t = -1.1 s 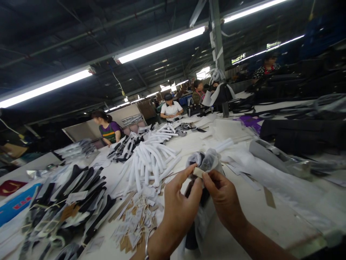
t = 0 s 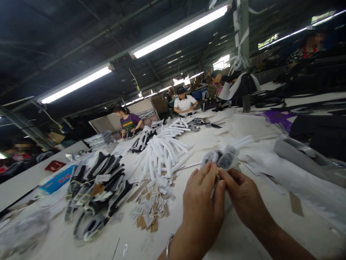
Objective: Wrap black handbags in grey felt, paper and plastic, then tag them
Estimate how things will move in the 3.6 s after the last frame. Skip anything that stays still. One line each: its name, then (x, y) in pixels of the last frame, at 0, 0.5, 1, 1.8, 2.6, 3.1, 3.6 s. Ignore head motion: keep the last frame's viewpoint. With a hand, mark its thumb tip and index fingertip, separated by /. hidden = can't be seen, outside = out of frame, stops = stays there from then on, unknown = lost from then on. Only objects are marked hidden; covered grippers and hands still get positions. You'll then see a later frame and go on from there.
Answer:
plastic-wrapped black handbag: (223, 170) (219, 197) (223, 185) (222, 187) (216, 198) (217, 200) (220, 199)
small paper wrapping strip: (217, 173) (211, 172) (204, 168) (203, 169) (215, 172) (217, 175) (219, 173)
left hand: (219, 183)/(218, 164) (215, 174)/(207, 167) (213, 168)/(200, 162) (211, 169)/(199, 163) (215, 178)/(212, 168) (222, 182)/(217, 173) (220, 180)/(214, 167)
right hand: (217, 171)/(217, 178) (230, 173)/(223, 169) outside outside (219, 175)/(225, 186) (221, 177)/(230, 188) (233, 178)/(226, 158)

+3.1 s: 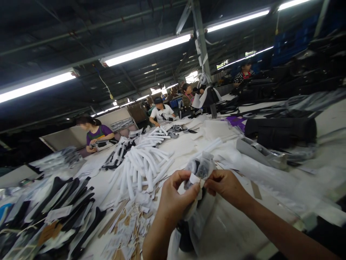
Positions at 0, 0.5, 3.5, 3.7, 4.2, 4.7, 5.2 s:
plastic-wrapped black handbag: (198, 206) (200, 204) hidden (194, 189) (194, 189) (198, 193) (198, 193)
hang tag with string: hidden hidden hidden hidden (206, 241) (203, 219) (199, 222)
left hand: (200, 186)/(195, 178) (199, 185)/(192, 173) (99, 191)/(102, 185) (104, 183)/(107, 175) (166, 194)/(167, 182) (186, 205)/(190, 199) (185, 210)/(182, 211)
right hand: (199, 181)/(208, 190) (207, 180)/(202, 162) unknown

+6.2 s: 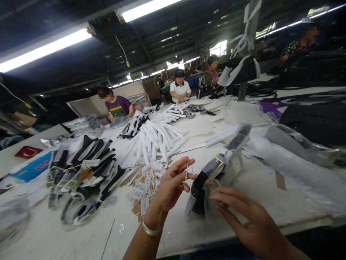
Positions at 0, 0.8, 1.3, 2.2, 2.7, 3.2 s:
plastic-wrapped black handbag: (217, 170) (216, 168) (222, 162) (222, 162) (222, 162) (222, 175)
hang tag with string: (210, 194) (208, 182) (239, 200) (202, 184) (195, 192) hidden
left hand: (188, 172)/(187, 159) (193, 156)/(193, 146) (191, 171)/(190, 161) (208, 188)/(193, 152) (190, 192)/(180, 170) unknown
right hand: (221, 206)/(209, 198) (202, 175)/(194, 168) (229, 198)/(226, 193) (205, 180)/(199, 156) (224, 183)/(218, 161) (212, 188)/(201, 173)

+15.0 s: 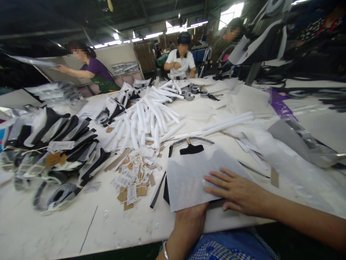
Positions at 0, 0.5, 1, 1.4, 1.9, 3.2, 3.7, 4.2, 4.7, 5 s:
translucent white paper sheet: (203, 179) (204, 180) (204, 178) (203, 178) (204, 178) (204, 177) (204, 178) (199, 165) stops
left hand: (202, 207)/(212, 191) (227, 229)/(229, 224) (207, 196)/(202, 177) (207, 195)/(202, 176) unknown
right hand: (223, 208)/(205, 190) (224, 207)/(207, 191) (218, 194)/(205, 179) (216, 189)/(205, 182) (217, 189)/(204, 181) (216, 189)/(204, 180) (217, 189)/(206, 181) (209, 169)/(202, 156) (207, 162)/(200, 158) (208, 159)/(201, 162)

